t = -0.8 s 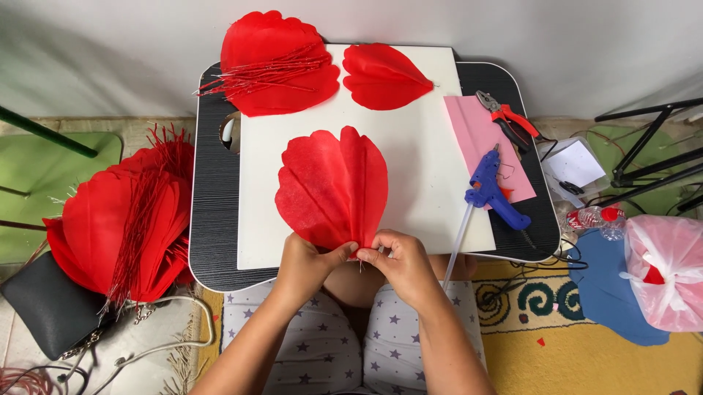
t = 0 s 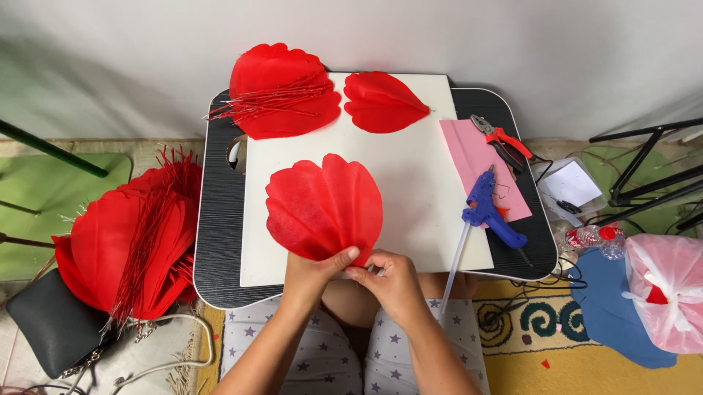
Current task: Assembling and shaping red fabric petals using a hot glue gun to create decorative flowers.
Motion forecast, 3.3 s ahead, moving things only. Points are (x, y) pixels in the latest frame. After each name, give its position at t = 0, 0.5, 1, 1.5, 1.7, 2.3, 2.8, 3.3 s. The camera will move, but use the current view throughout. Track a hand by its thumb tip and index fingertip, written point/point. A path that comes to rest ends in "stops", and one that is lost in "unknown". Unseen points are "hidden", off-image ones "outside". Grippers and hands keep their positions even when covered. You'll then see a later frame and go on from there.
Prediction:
left hand: (366, 252)/(344, 239) (344, 217)/(346, 216) (291, 209)/(290, 183) (326, 247)/(328, 211) (325, 251)/(324, 216) (341, 265)/(347, 237) (339, 247)/(330, 214) (321, 242)/(324, 207)
right hand: (343, 272)/(351, 273) (346, 266)/(348, 261) (367, 249)/(366, 242) (361, 241)/(354, 222) (365, 255)/(355, 233) (355, 279)/(355, 244) (355, 279)/(359, 249) (366, 278)/(354, 247)

